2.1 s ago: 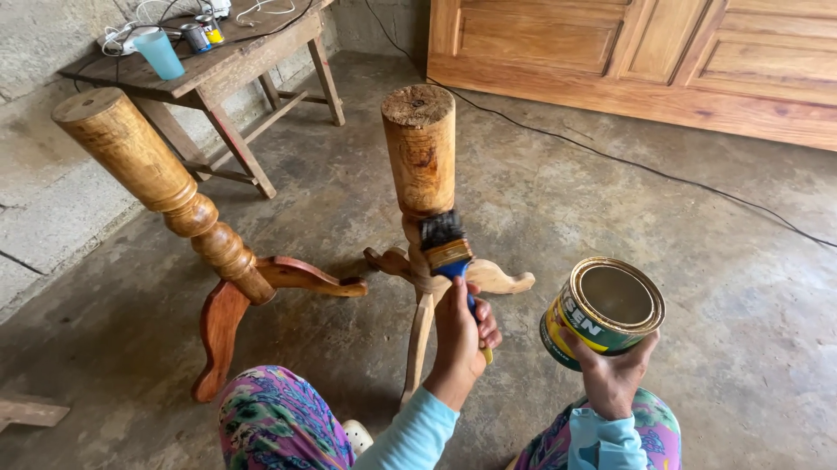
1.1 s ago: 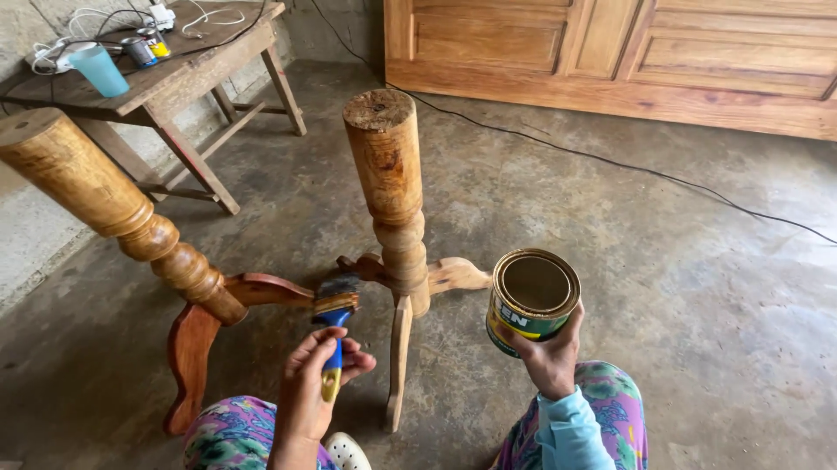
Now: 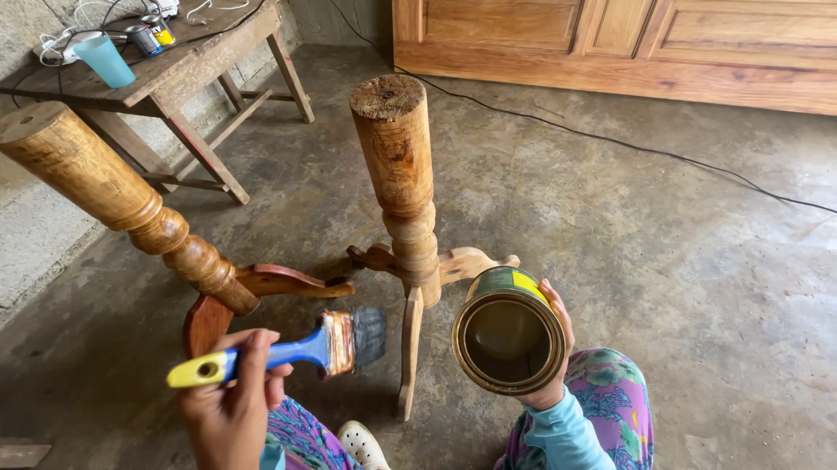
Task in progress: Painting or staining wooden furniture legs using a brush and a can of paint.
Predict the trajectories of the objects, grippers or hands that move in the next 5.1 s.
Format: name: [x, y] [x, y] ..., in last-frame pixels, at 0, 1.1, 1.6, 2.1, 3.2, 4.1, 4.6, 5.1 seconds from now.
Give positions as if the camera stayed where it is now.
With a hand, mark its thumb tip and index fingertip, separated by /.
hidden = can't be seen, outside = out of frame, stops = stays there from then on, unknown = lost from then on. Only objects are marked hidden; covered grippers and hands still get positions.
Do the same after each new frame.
paintbrush with blue and yellow handle: [298, 351] [479, 333] [490, 341] [502, 370] [495, 350] [388, 286] [381, 289] [428, 347]
open green and yellow paint can: [509, 332] [495, 326] [492, 327] [493, 321] [494, 322] [471, 315] [464, 318] [463, 342]
left hand: [262, 338]/[274, 338] [500, 351]/[477, 337] [511, 356]/[487, 344] [510, 385]/[498, 365] [503, 375]/[498, 355] [346, 251]/[352, 266] [341, 259]/[348, 275] [442, 329]/[430, 337]
right hand: [478, 366]/[557, 300] [468, 350]/[529, 292] [467, 356]/[527, 295] [469, 378]/[528, 300] [464, 368]/[524, 294] [450, 357]/[503, 283] [445, 361]/[497, 286] [442, 378]/[495, 301]

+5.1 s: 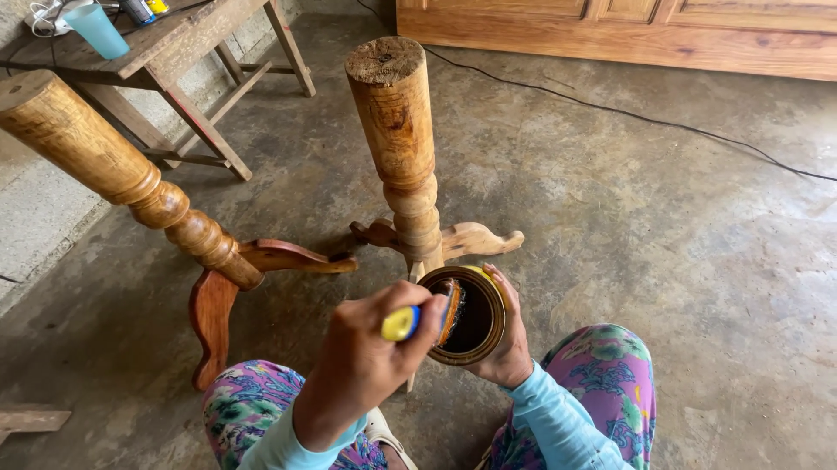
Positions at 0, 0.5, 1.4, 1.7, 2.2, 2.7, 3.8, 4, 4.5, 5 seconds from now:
paintbrush with blue and yellow handle: [424, 316] [446, 320] [448, 318] [443, 318] [414, 281] [388, 248] [366, 255] [364, 255] [363, 288] [368, 302]
open green and yellow paint can: [463, 315] [473, 320] [473, 324] [474, 320] [458, 303] [453, 298] stops
left hand: [438, 298]/[426, 306] [472, 308]/[453, 310] [471, 302]/[451, 310] [469, 301]/[451, 305] [420, 252]/[414, 267] [366, 198]/[365, 220] [314, 202]/[334, 241] [315, 207]/[333, 245] [319, 265]/[329, 280] [318, 286]/[331, 297]
right hand: [442, 350]/[496, 274] [445, 358]/[500, 283] [447, 366]/[503, 287] [444, 355]/[504, 281] [439, 345]/[489, 268] [439, 345]/[485, 266] [430, 341]/[475, 262] [429, 342]/[475, 263] [432, 348]/[474, 269] [429, 345]/[470, 269]

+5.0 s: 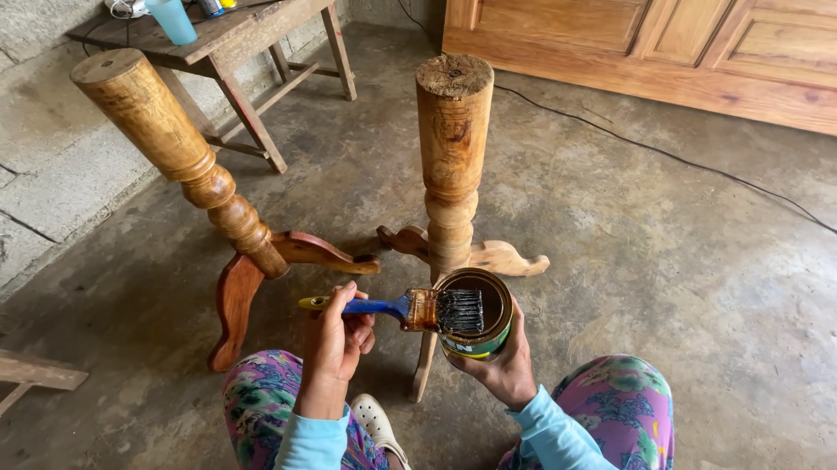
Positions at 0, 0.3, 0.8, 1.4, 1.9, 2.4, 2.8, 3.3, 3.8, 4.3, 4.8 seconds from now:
paintbrush with blue and yellow handle: [395, 308] [396, 307] [397, 306] [395, 281] [386, 296] [365, 301] [365, 302] [364, 301] [371, 300] [375, 303] [387, 304]
open green and yellow paint can: [473, 313] [476, 310] [476, 312] [477, 317] [454, 327] [445, 334] [440, 333] [443, 330] [446, 329] [449, 329] [459, 326]
left hand: [349, 286]/[360, 299] [349, 290]/[361, 301] [347, 288]/[361, 299] [352, 256]/[364, 270] [337, 259]/[356, 283] [317, 266]/[337, 281] [321, 267]/[337, 282] [317, 266]/[334, 285] [332, 263]/[343, 280] [336, 267]/[348, 286] [345, 274]/[356, 288]
right hand: [451, 359]/[499, 288] [453, 356]/[501, 286] [451, 352]/[500, 286] [453, 350]/[500, 295] [432, 364]/[481, 300] [421, 372]/[473, 307] [416, 370]/[466, 306] [421, 369]/[468, 305] [424, 369]/[468, 304] [426, 366]/[470, 305] [435, 364]/[481, 304]

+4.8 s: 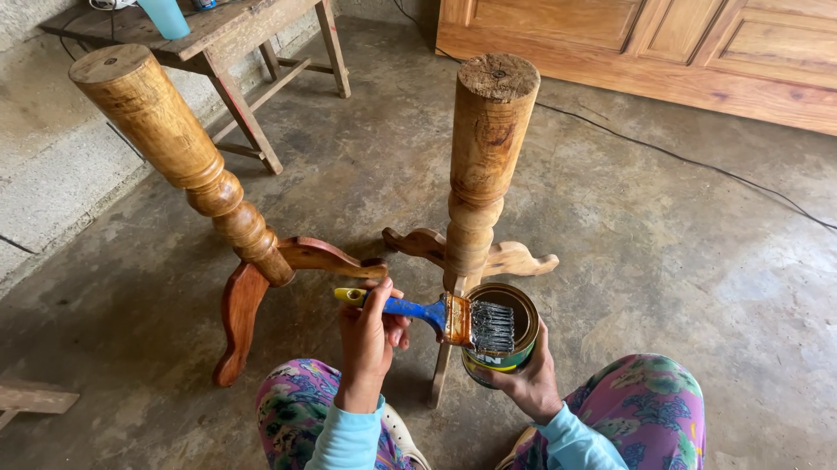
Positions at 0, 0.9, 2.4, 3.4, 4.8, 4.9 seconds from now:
paintbrush with blue and yellow handle: [429, 312] [449, 311] [543, 273] [389, 217] [558, 255] [568, 245]
open green and yellow paint can: [498, 330] [540, 320] [644, 303] [630, 297] [674, 306] [681, 307]
left hand: [384, 282]/[395, 295] [411, 324]/[421, 317] [536, 293]/[540, 285] [359, 220]/[372, 219] [584, 278]/[587, 258] [591, 268]/[598, 244]
right hand: [478, 371]/[518, 307] [520, 354]/[558, 297] [618, 316]/[676, 292] [605, 312]/[663, 286] [647, 317]/[708, 297] [654, 318]/[715, 299]

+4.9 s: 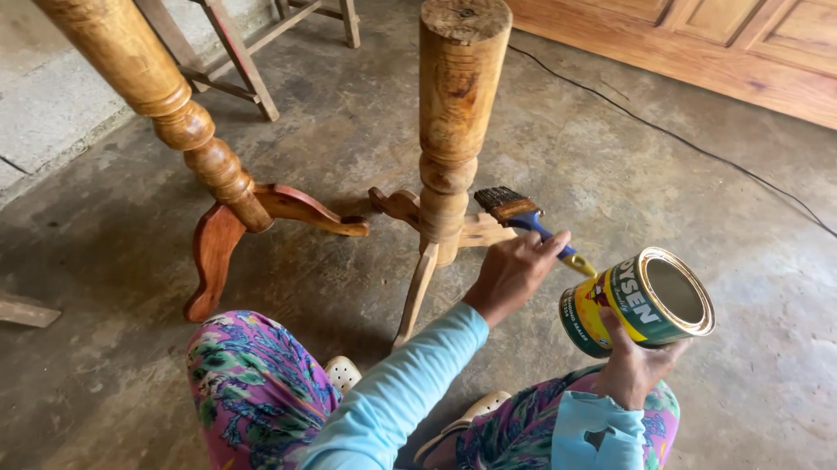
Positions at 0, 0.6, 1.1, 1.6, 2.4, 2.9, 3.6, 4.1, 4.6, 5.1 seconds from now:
paintbrush with blue and yellow handle: [532, 226] [551, 199] [533, 202] [485, 231] [461, 254] [437, 257] [447, 221] [465, 238] [454, 252] [450, 234]
open green and yellow paint can: [637, 303] [652, 308] [643, 303] [633, 303] [623, 305] stops
left hand: [552, 252]/[563, 228] [585, 203]/[600, 190] [570, 201]/[585, 185] [526, 248]/[541, 227] [486, 275]/[493, 274] [460, 276]/[470, 274] [461, 249]/[469, 239] [474, 265]/[485, 258] [459, 274]/[473, 269] [455, 261]/[469, 256]
right hand: [605, 310]/[675, 299] [622, 313]/[688, 307] [613, 309]/[681, 300] [603, 309]/[669, 301] [590, 310]/[659, 306] [585, 306]/[653, 298] stops

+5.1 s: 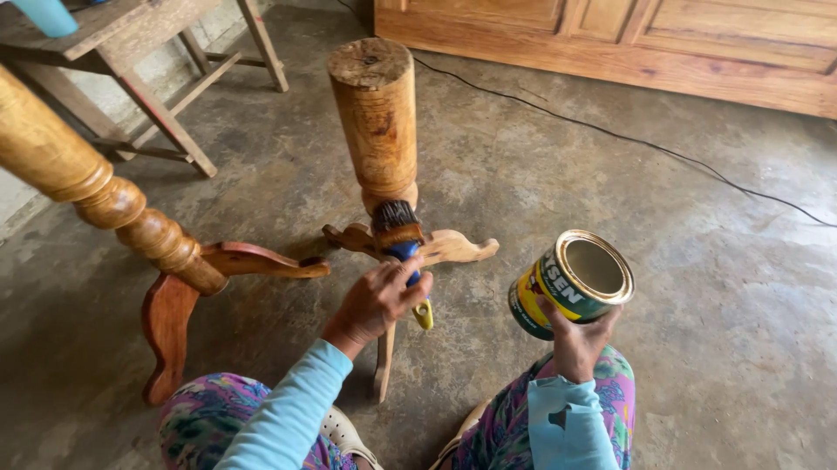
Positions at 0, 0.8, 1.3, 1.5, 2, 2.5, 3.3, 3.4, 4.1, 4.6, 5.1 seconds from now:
paintbrush with blue and yellow handle: [404, 256] [311, 252] [358, 248] [394, 269] [291, 230] [390, 275] [360, 273] [387, 275] [439, 252] [456, 207] [467, 223]
open green and yellow paint can: [572, 285] [572, 286] [563, 281] [561, 281] [563, 282] [560, 277] [571, 281] [572, 280] [572, 279] [587, 277] [594, 274]
left hand: [415, 281]/[426, 273] [326, 252]/[318, 243] [356, 252]/[359, 250] [389, 275]/[386, 267] [275, 232]/[284, 229] [376, 276]/[380, 278] [375, 285]/[370, 284] [396, 288]/[388, 287] [458, 266]/[450, 265] [503, 217]/[489, 215] [512, 231]/[499, 238]
right hand: [544, 297]/[602, 277] [545, 299]/[606, 276] [538, 296]/[598, 269] [537, 295]/[597, 269] [537, 295]/[598, 267] [534, 293]/[593, 267] [544, 296]/[606, 270] [544, 296]/[604, 271] [544, 295]/[607, 267] [562, 291]/[623, 267] [568, 288]/[629, 265]

